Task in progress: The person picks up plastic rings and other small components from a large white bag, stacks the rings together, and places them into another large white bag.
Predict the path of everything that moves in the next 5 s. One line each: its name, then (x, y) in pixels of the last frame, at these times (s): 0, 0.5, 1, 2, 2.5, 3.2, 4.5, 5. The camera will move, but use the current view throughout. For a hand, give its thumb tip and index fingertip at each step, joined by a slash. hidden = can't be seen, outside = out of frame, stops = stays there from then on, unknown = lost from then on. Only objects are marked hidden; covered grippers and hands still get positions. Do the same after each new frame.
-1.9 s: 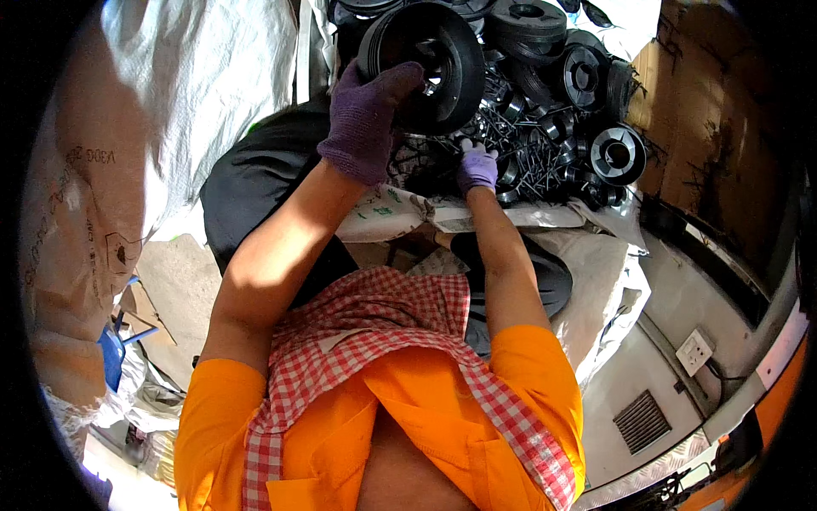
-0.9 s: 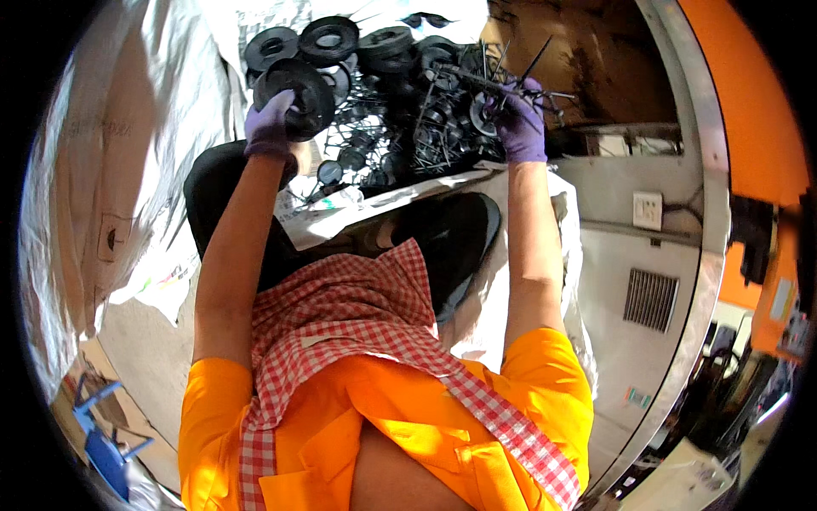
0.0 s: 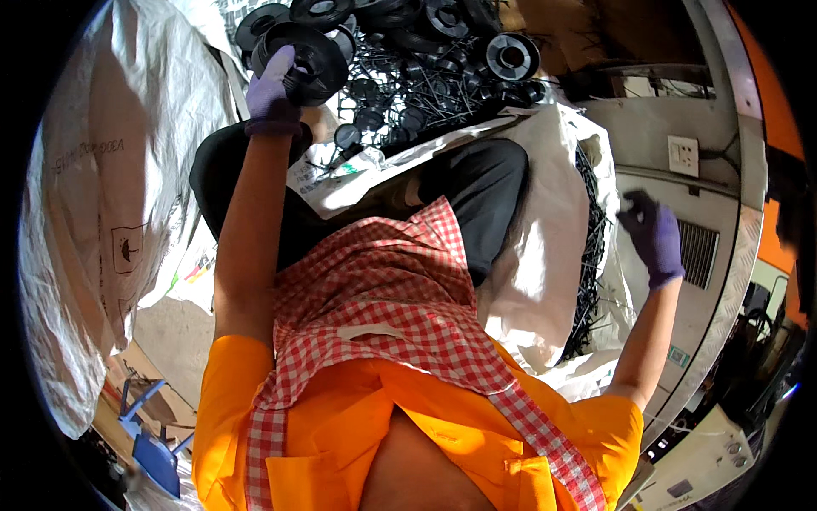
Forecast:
black plastic ring: (301, 64) (295, 72) (368, 88) (370, 133) (368, 112) (371, 126) (300, 82) (304, 87)
black plastic ring: (387, 8) (387, 8) (387, 8) (387, 8) (387, 8) (387, 8) outside (320, 41)
left hand: (285, 57)/(284, 48) (330, 70)/(308, 68) (379, 85)/(382, 76) (376, 134)/(380, 118) (381, 133)/(377, 108) (374, 124)/(379, 117) (315, 91)/(293, 82) (305, 41)/(321, 40)
right hand: (620, 219)/(627, 196) (354, 104)/(351, 96) (390, 80)/(388, 75) (390, 154)/(370, 131) (378, 133)/(381, 91) (393, 143)/(366, 127) (409, 7)/outside (377, 103)/(375, 90)

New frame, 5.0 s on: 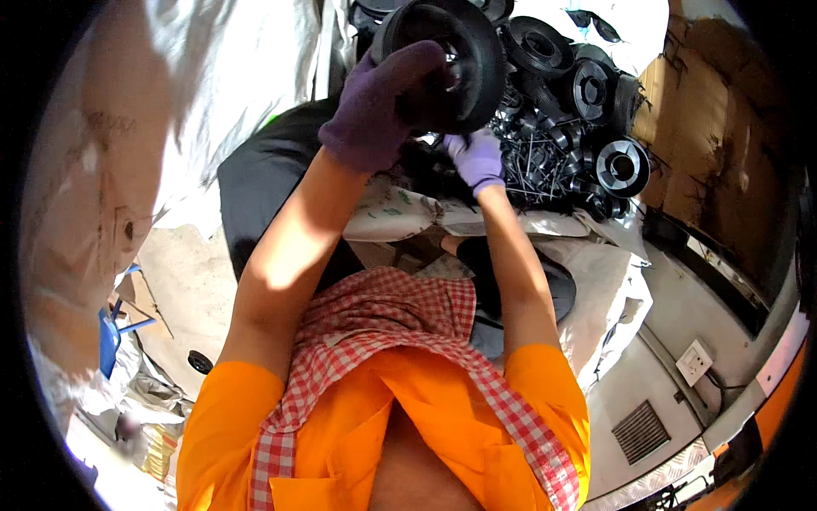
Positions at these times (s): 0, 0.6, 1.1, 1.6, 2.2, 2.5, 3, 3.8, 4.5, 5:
black plastic ring: (396, 86) (396, 115) stops
black plastic ring: (440, 64) (442, 165) (444, 155) (442, 173) (512, 157) (399, 89) stops
black plastic ring: (463, 7) (463, 7) (463, 7) (463, 7) (463, 7) (460, 3) (418, 49) (444, 216) (453, 182) (469, 158)
left hand: (422, 62)/(443, 66) (453, 211)/(453, 145) (450, 198)/(446, 131) (458, 189)/(463, 163) (486, 199)/(514, 181) (391, 93)/(361, 75) (417, 58)/(405, 40) (451, 205)/(468, 186) (463, 206)/(469, 160) (470, 205)/(466, 153)
right hand: (465, 136)/(470, 119) (450, 169)/(461, 138) (466, 159)/(452, 149) (445, 192)/(458, 153) (471, 185)/(464, 167) (470, 18)/outside (501, 91)/(503, 87) (463, 229)/(469, 223) (451, 197)/(470, 157) (465, 176)/(482, 152)

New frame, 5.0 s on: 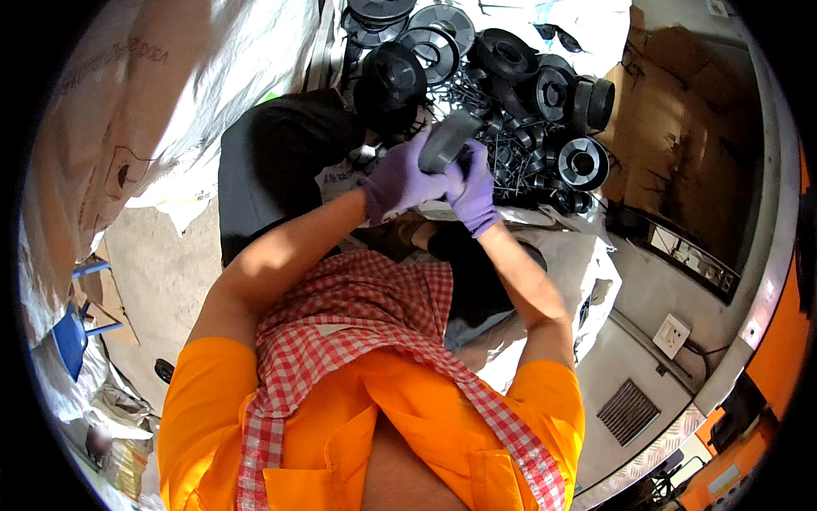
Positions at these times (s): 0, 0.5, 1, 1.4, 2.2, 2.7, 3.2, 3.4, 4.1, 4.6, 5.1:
black plastic ring: (449, 141) (406, 49) hidden hidden (405, 59) stops
black plastic ring: (506, 54) (501, 51) (438, 65) (404, 80) (418, 162) (430, 139) (451, 158) (447, 157) (439, 149) (433, 167) (419, 186)
left hand: (450, 181)/(445, 137) (425, 68)/(405, 45) (439, 90)/(444, 71) (418, 105)/(410, 81) (428, 170)/(439, 145) (432, 185)/(442, 123) (438, 204)/(449, 139) (439, 198)/(452, 151) (439, 187)/(445, 150) (443, 192)/(444, 160) (431, 177)/(436, 168)
right hand: (443, 162)/(457, 142) (495, 83)/(498, 75) (439, 115)/(444, 112) (378, 160)/(375, 145) (419, 182)/(432, 142) (439, 153)/(444, 129) (460, 148)/(441, 147) (432, 191)/(453, 157) (431, 170)/(449, 147) (431, 179)/(448, 158) (426, 205)/(430, 173)

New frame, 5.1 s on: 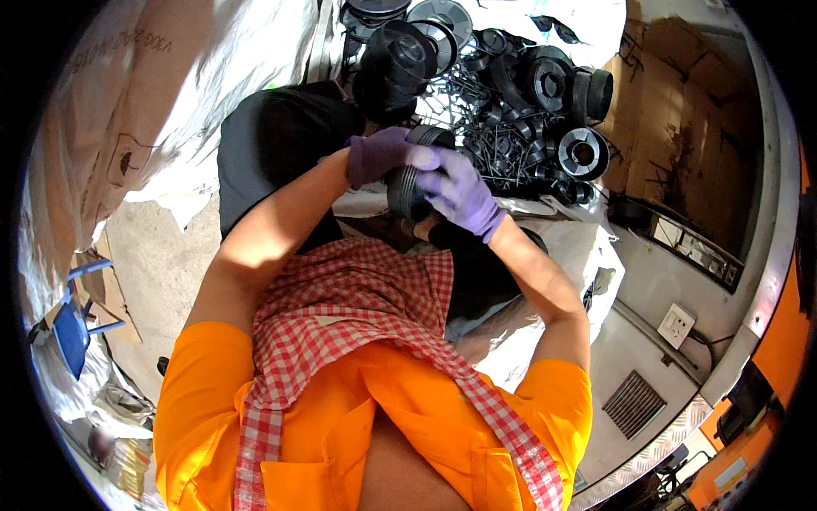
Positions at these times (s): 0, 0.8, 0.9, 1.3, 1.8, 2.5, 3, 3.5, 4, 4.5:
black plastic ring: (419, 172) (438, 135) (440, 134) (430, 163) (438, 154) (443, 138) (441, 133) (440, 130) (434, 147) (429, 153)
left hand: (431, 164)/(436, 156) (443, 169)/(440, 121) (445, 172)/(444, 117) (424, 177)/(433, 163) (445, 185)/(446, 143) (444, 173)/(445, 143) (437, 174)/(439, 128) (442, 170)/(441, 126) (444, 161)/(442, 146) (438, 164)/(441, 148)
right hand: (426, 193)/(430, 161) (421, 163)/(454, 136) (424, 160)/(454, 135) (426, 192)/(425, 166) (426, 175)/(456, 148) (444, 149)/(446, 145) (459, 136)/(441, 135) (429, 164)/(448, 129) (435, 173)/(442, 148) (438, 176)/(431, 155)

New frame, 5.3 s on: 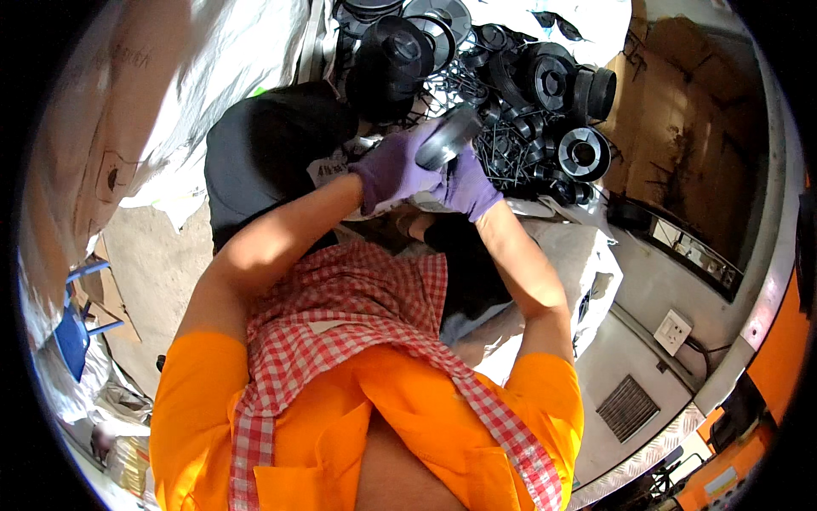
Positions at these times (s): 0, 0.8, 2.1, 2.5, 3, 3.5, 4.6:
black plastic ring: (448, 138) (424, 46) (413, 49) stops
black plastic ring: (550, 79) (547, 78) (410, 146) (418, 135) (388, 206) (389, 161) (445, 211)
left hand: (445, 169)/(442, 124) (442, 86)/(428, 60) (420, 187)/(420, 143) (427, 183)/(405, 125) (426, 189)/(439, 171) (430, 180)/(436, 131) (425, 241)/(472, 212)
right hand: (463, 125)/(431, 139) (529, 106)/(538, 92) (428, 176)/(439, 173) (439, 173)/(450, 159) (427, 203)/(431, 189) (419, 178)/(437, 140) (438, 172)/(432, 150)

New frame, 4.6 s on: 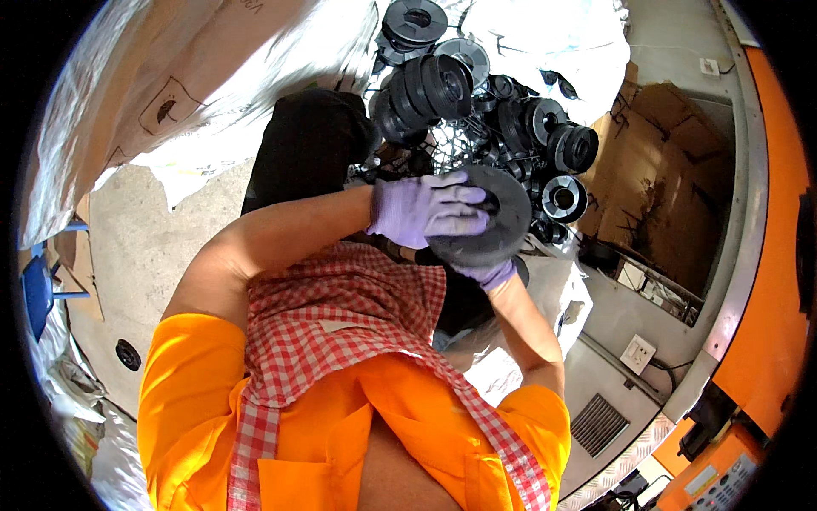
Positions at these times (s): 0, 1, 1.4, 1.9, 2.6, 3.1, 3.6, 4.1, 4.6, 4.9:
black plastic ring: (393, 120) (410, 106) (486, 112) hidden hidden hidden hidden hidden hidden hidden
black plastic ring: (406, 105) (426, 105) (506, 131) hidden hidden hidden hidden hidden hidden hidden
black plastic ring: (424, 93) (446, 101) (524, 154) hidden hidden hidden hidden hidden hidden hidden
black plastic ring: (447, 86) (469, 99) (539, 179) hidden hidden hidden hidden hidden hidden hidden
black plastic ring: hidden hidden hidden (454, 90) (454, 90) (443, 98) (461, 114) (472, 98) (490, 140) (442, 211)
left hand: (436, 250)/(482, 229) (408, 128)/(399, 100) (464, 124)/(489, 92) unknown
right hand: (454, 193)/(456, 172) (478, 86)/(478, 83) (538, 183)/(536, 167) unknown

